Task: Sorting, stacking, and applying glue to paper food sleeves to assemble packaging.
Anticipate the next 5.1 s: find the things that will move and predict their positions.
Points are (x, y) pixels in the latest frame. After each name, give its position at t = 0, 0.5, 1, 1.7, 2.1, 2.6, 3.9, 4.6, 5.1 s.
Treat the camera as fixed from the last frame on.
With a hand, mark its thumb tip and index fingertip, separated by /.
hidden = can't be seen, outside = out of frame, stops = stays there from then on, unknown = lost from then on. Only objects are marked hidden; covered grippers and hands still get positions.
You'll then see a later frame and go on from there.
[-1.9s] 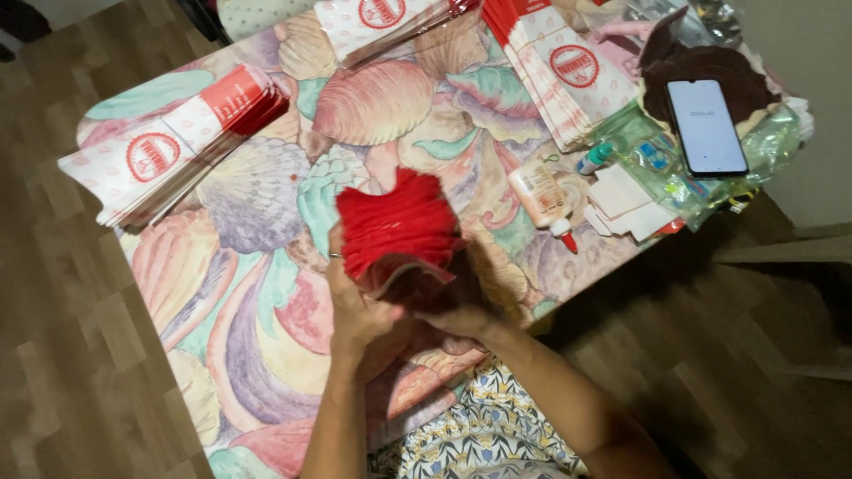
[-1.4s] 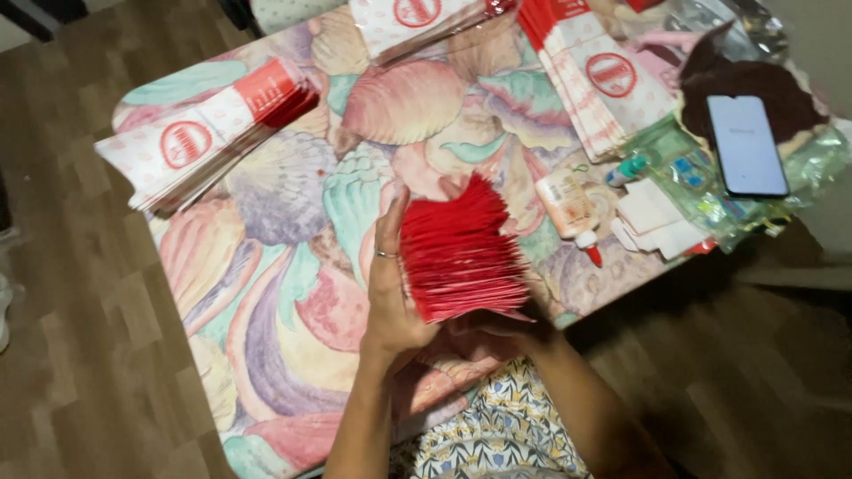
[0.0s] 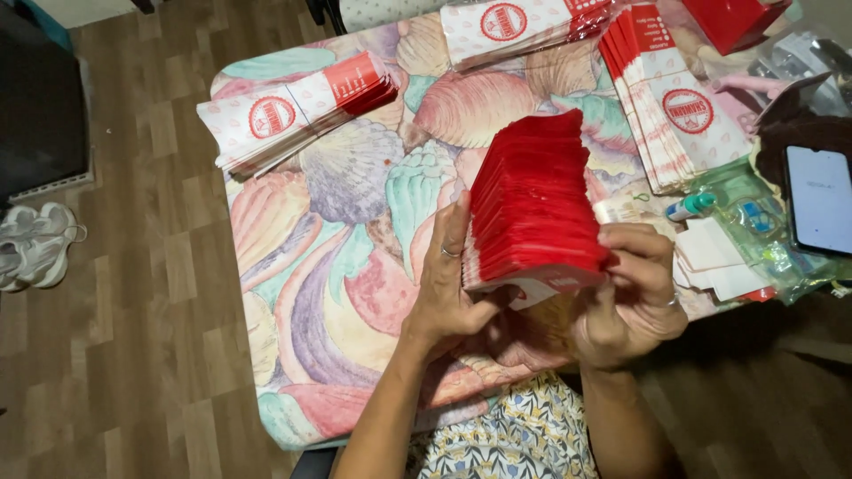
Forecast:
stack of red and white paper sleeves: (532, 213) (533, 211) (530, 197) (543, 215) (533, 197) (535, 206) (531, 199) (537, 204) (546, 295)
left hand: (513, 289)/(462, 194) (507, 282)/(450, 190) (514, 281)/(465, 177) (516, 279)/(477, 200) (526, 308)/(459, 192) (520, 286)/(451, 184) (538, 277)/(464, 184) (524, 267)/(487, 196) (511, 263)/(467, 206)
right hand: (601, 271)/(607, 263) (653, 238)/(735, 199) unknown

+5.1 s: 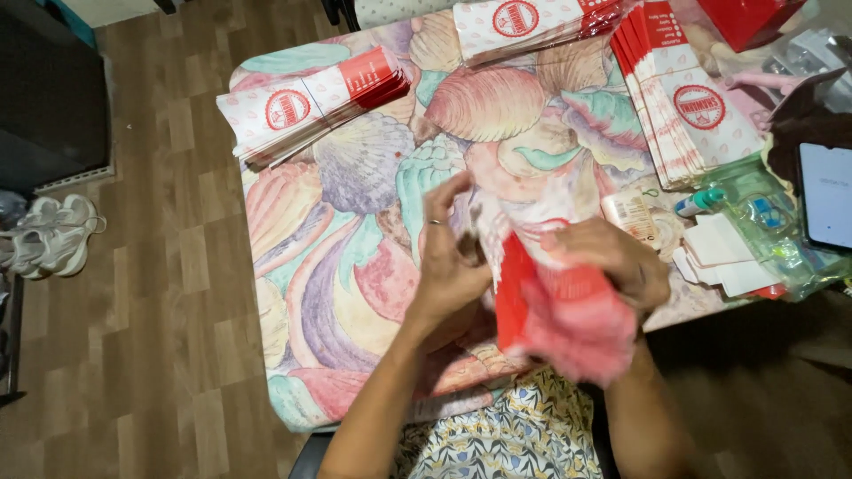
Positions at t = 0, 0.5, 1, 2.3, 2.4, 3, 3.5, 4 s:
stack of red and white paper sleeves: (552, 279) (519, 303) (604, 274) (441, 243) (436, 239) (468, 264) (483, 276) (490, 285)
green rubber band: (650, 193) (650, 193) hidden hidden (669, 173) (555, 230) hidden hidden
left hand: (519, 249)/(476, 192) (503, 278)/(502, 251) (479, 273)/(476, 222) (431, 253)/(417, 236) (424, 252)/(414, 235) (444, 250)/(444, 213) (469, 242)/(481, 227) (475, 251)/(489, 232)
right hand: (587, 331)/(563, 274) (528, 339)/(521, 331) (673, 316)/(594, 254) (658, 184)/(654, 186) (661, 171)/(662, 167) (564, 214)/(569, 201) (524, 243)/(530, 239) (521, 247)/(528, 240)

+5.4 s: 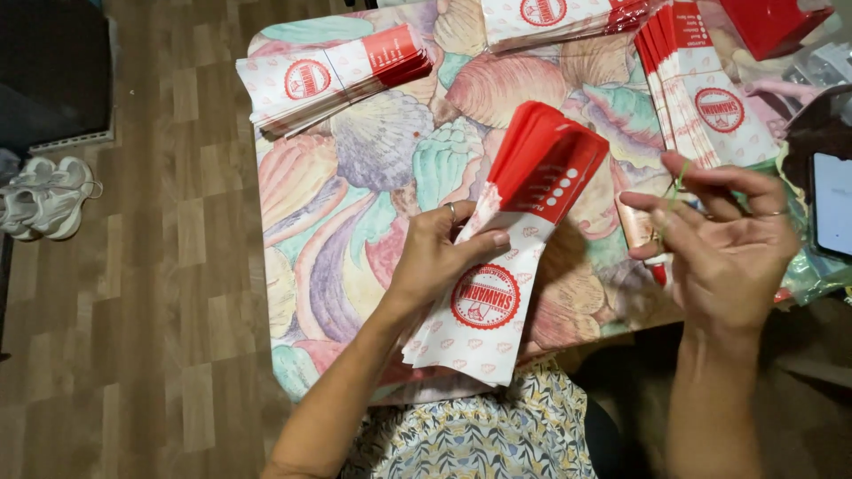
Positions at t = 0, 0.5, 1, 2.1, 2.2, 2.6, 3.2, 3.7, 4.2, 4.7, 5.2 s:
stack of red and white paper sleeves: (506, 246) (526, 270) (540, 272) (542, 237) (546, 232) (543, 222) (354, 149) (303, 28) (325, 70) (328, 53) (328, 53)
green rubber band: (674, 197) (570, 176) (596, 200) (511, 247) (516, 243) (516, 258) (351, 156) (343, 118) (336, 86) (331, 58) (331, 58)
left hand: (509, 237)/(507, 223) (536, 269)/(534, 214) (530, 278)/(533, 274) (525, 258)/(483, 250) (524, 262)/(485, 247) (507, 264)/(487, 224) (346, 161)/(341, 147) (287, 34)/(290, 26) (362, 102)/(345, 77) (304, 120)/(297, 77) (377, 132)/(356, 113)
right hand: (652, 217)/(693, 180) (555, 259)/(548, 199) (579, 279)/(567, 201) (539, 250)/(558, 222) (547, 239)/(566, 217) (554, 232)/(569, 228) (564, 258)/(574, 229) (562, 265)/(572, 249) (551, 264)/(552, 253) (574, 258)/(572, 260) (705, 264)/(706, 265)

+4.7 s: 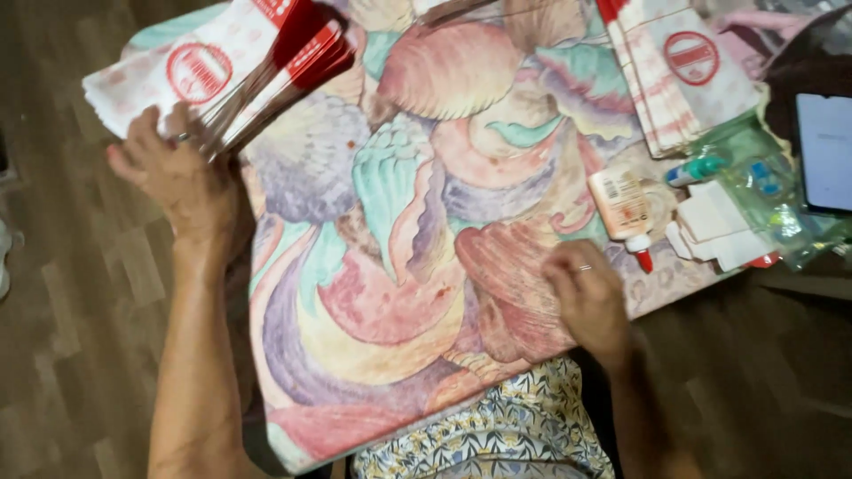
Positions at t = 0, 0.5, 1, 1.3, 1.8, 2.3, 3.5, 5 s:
second stack of red and white paper sleeves: (679, 53) (679, 53) (672, 26) (691, 13) (471, 104) (457, 159) (442, 173) (438, 208)
tan rubber band: hidden (665, 20) (665, 20) (575, 53) (451, 97) (437, 113) hidden hidden
left hand: (209, 155)/(181, 108) (300, 159)/(267, 141) (328, 170)/(302, 149) (324, 171)/(305, 155) (494, 112)/(479, 99) (471, 166)/(460, 123) (428, 250)/(410, 209) (350, 235)/(275, 213)
right hand: (553, 264)/(552, 266) (693, 239)/(694, 241) (642, 111)/(678, 81) (719, 85)/(725, 76) (504, 187)/(501, 159) (487, 138)/(482, 103) (454, 251)/(471, 177) (484, 197)/(475, 162)

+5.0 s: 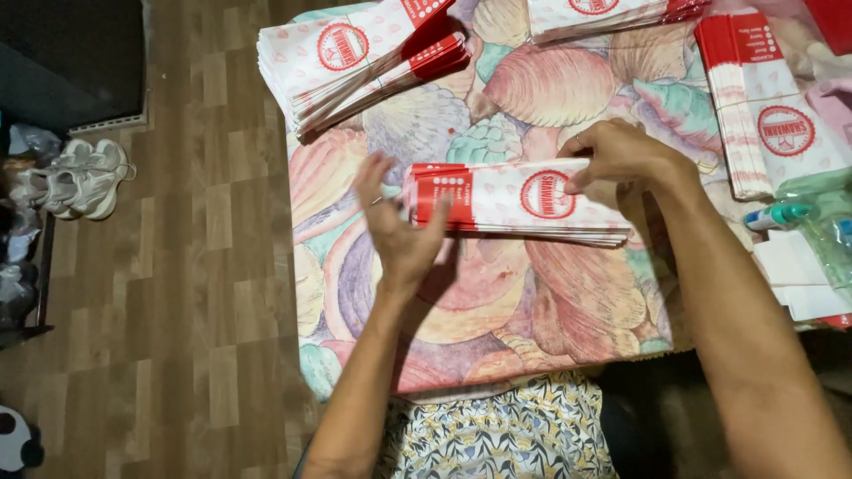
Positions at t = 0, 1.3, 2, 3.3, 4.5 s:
second stack of red and white paper sleeves: (516, 200) (538, 182) (526, 171) stops
glue bottle with red tip: (691, 240) (691, 240) (691, 240) (783, 319) (709, 313)
left hand: (444, 195)/(394, 158) (478, 219)/(490, 147) (514, 191)/(513, 191) (513, 287)/(494, 295) (508, 256)/(495, 259)
right hand: (564, 196)/(561, 166) (571, 176)/(581, 157) (723, 223)/(726, 207) (783, 318)/(827, 298) (703, 312)/(749, 318)

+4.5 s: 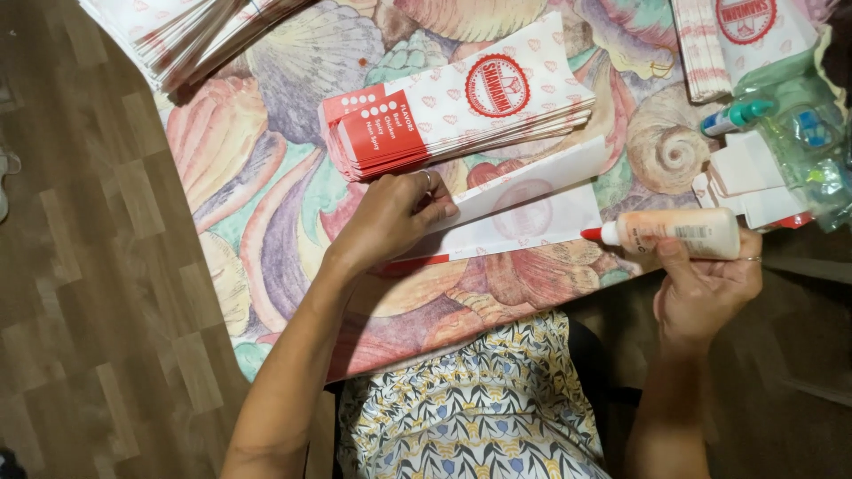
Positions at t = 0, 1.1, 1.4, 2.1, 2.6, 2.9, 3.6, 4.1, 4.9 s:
glue bottle with red tip: (670, 234) (615, 207) (658, 195) stops
red and white shawarma sleeve: (503, 216) (504, 207) (490, 214) (490, 212) (489, 212) (485, 214) (488, 211) (484, 219) (491, 295)
left hand: (452, 207)/(439, 214) (455, 220)/(444, 229) (463, 260)/(451, 250) (436, 263)/(433, 250) (431, 261)/(432, 247) (454, 273)/(455, 252) (444, 234)/(455, 221) (411, 275)/(421, 209) (446, 335)/(459, 322)
right hand: (664, 234)/(710, 233) (616, 207)/(638, 184) (667, 179)/(677, 175) (569, 244)/(563, 235) (566, 242)/(564, 236) (511, 226)/(511, 216) (515, 244)/(523, 159) (519, 244)/(534, 159) (527, 122)/(513, 85)

